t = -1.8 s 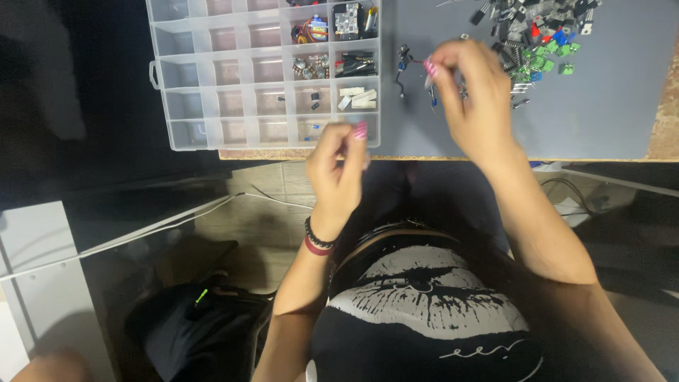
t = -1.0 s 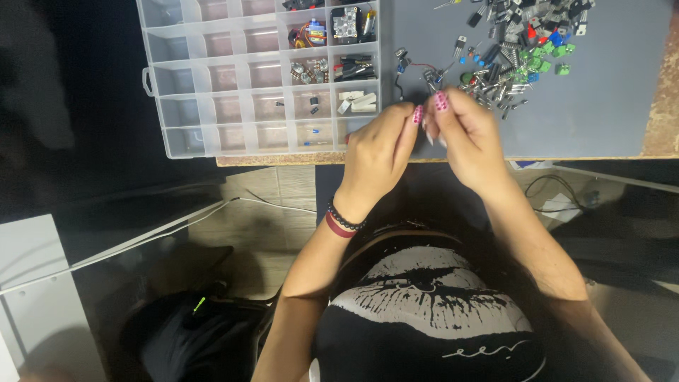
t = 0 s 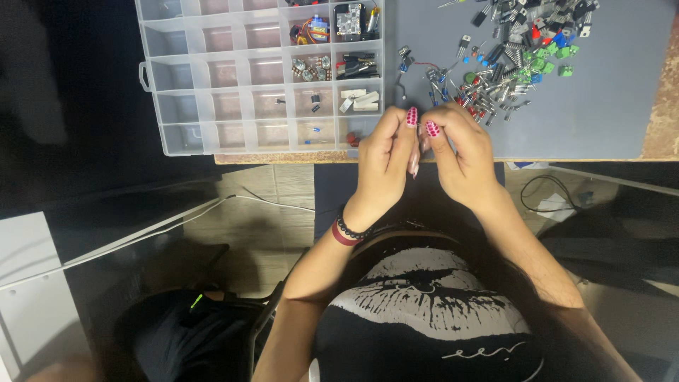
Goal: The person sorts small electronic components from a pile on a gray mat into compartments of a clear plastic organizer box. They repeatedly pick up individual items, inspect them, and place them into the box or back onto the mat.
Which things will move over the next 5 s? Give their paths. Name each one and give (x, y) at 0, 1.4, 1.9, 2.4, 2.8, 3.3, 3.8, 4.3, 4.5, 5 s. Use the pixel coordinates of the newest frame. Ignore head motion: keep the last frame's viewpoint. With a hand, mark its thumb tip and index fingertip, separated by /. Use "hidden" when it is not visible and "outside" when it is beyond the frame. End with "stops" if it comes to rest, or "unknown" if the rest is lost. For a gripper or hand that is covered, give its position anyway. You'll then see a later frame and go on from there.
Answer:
small red LED: hidden hidden hidden hidden (415, 140) (397, 146) (377, 154) (242, 3) outside outside
left hand: (410, 121)/(422, 138) (415, 133)/(422, 146) (415, 144)/(411, 152) (405, 142)/(411, 156) (404, 145)/(415, 154) (391, 155)/(403, 157) (370, 162)/(368, 155) (240, 1)/(244, 2) (256, 1)/(249, 16) (246, 1)/(230, 41)
right hand: (435, 124)/(417, 132) (432, 128)/(421, 139) (430, 128)/(420, 151) (424, 137)/(412, 154) (426, 132)/(415, 152) (405, 144)/(404, 157) (403, 146)/(399, 161) (428, 141)/(426, 156) (437, 147)/(434, 165) (444, 154)/(442, 170)

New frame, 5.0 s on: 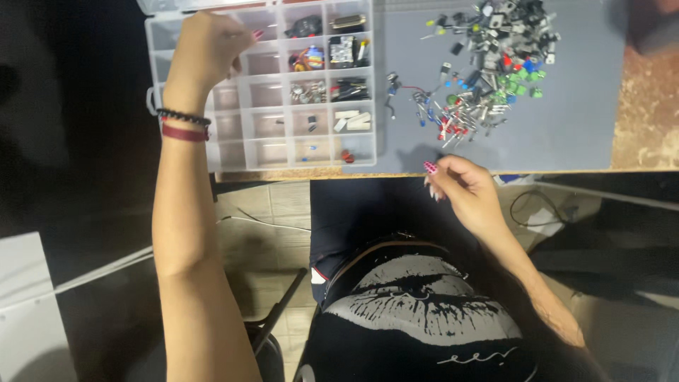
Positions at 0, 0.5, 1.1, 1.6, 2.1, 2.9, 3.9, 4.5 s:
left hand: (249, 36)/(233, 71) (315, 111)/(317, 131) (366, 160)/(369, 160) (373, 159)/(376, 160) (387, 160)/(389, 156) (430, 140)/(438, 143) (416, 137)/(423, 158) (430, 147)/(423, 131)
right hand: (432, 170)/(431, 185) (458, 147)/(476, 136) (442, 147)/(439, 126) (453, 136)/(448, 134) (461, 118)/(469, 110) (464, 130)/(438, 112) (433, 141)/(429, 160) (438, 141)/(429, 160)

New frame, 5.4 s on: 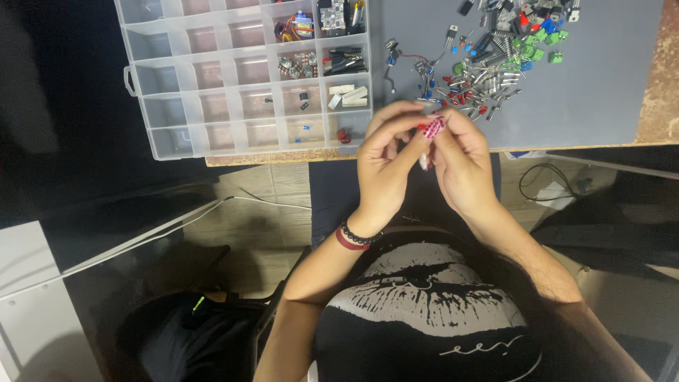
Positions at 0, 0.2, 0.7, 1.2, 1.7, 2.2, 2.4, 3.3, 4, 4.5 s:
red LED with wire legs: (422, 127) (407, 121) (410, 130) (407, 128) (416, 131) (419, 129) (419, 127) (404, 122) (403, 117) (330, 88)
left hand: (431, 134)/(430, 116) (416, 128)/(416, 113) (414, 141)/(418, 126) (408, 140)/(412, 127) (410, 140)/(416, 129) (416, 143)/(417, 128) (408, 141)/(420, 125) (395, 129)/(397, 121) (387, 119)/(391, 114) (319, 97)/(317, 90)
right hand: (440, 123)/(420, 133) (444, 122)/(425, 130) (409, 135)/(404, 117) (405, 134)/(403, 116) (413, 114)/(409, 109) (421, 114)/(415, 108) (425, 113)/(416, 108) (411, 131)/(410, 120) (415, 122)/(408, 113) (447, 107)/(450, 81)

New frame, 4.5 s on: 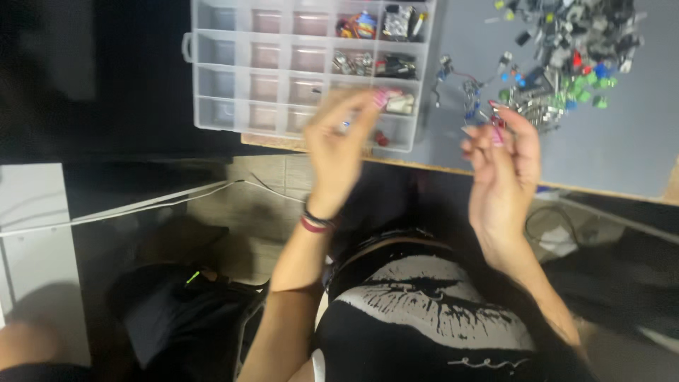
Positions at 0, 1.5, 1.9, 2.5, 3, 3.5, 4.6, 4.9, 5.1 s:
left hand: (379, 100)/(380, 94) (364, 84)/(364, 81) (399, 135)/(402, 133) (405, 141)/(409, 138) (410, 145)/(414, 127) (431, 152)/(442, 136) (462, 148)/(464, 153) (467, 151)/(468, 154) (466, 153)/(467, 155)
right hand: (495, 134)/(502, 110) (578, 104)/(600, 83) (546, 105)/(557, 82) (544, 106)/(563, 98) (563, 87)/(571, 86) (549, 85)/(555, 85) (518, 139)/(507, 156) (552, 173)/(572, 160) (557, 174)/(577, 159)

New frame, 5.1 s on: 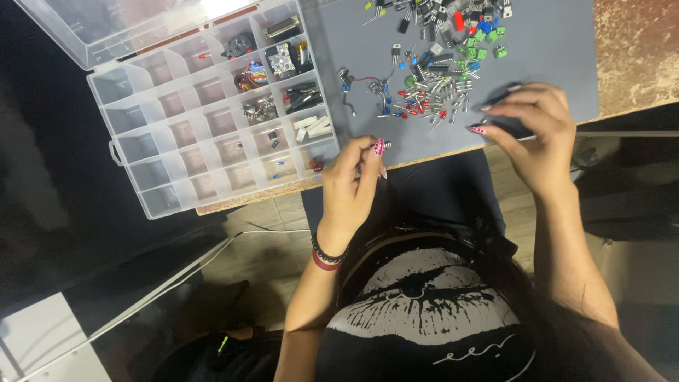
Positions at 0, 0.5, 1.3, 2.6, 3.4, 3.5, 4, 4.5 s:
small black component with metal legs: (386, 144) (386, 146) hidden (339, 127) (333, 171) (334, 174) (344, 171) (330, 161)
left hand: (375, 151)/(380, 151) (380, 151)/(383, 159) (366, 131)/(375, 125) (345, 138)/(343, 123) (345, 176)/(346, 156) (346, 180)/(345, 162) (335, 196)/(319, 166) (324, 195)/(313, 170)
right hand: (478, 131)/(489, 110) (480, 103)/(491, 102) (443, 69)/(449, 71) (368, 129)/(376, 138) (332, 185)/(321, 160) (332, 187)/(326, 169) (356, 158)/(358, 172) (348, 160)/(343, 187)

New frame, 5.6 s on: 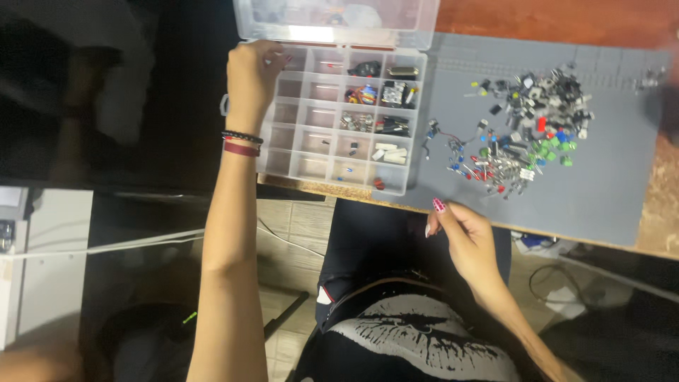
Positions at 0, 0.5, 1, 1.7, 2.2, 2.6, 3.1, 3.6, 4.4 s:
black IC chip: hidden hidden hidden hidden hidden (516, 147) (518, 143) (472, 173) hidden
left hand: (289, 55)/(284, 51) (292, 54)/(295, 67) (385, 155)/(391, 157) (435, 189)/(437, 191) (437, 190)/(437, 195) (439, 190)/(439, 195) (440, 175)/(444, 169) (460, 173)/(462, 177) (454, 179)/(454, 174)
right hand: (439, 205)/(431, 233) (446, 207)/(437, 234) (521, 175)/(520, 185) (500, 159)/(502, 146) (513, 153)/(516, 151) (521, 152)/(514, 151) (526, 149)/(521, 146) (480, 168)/(479, 161) (507, 160)/(517, 151)

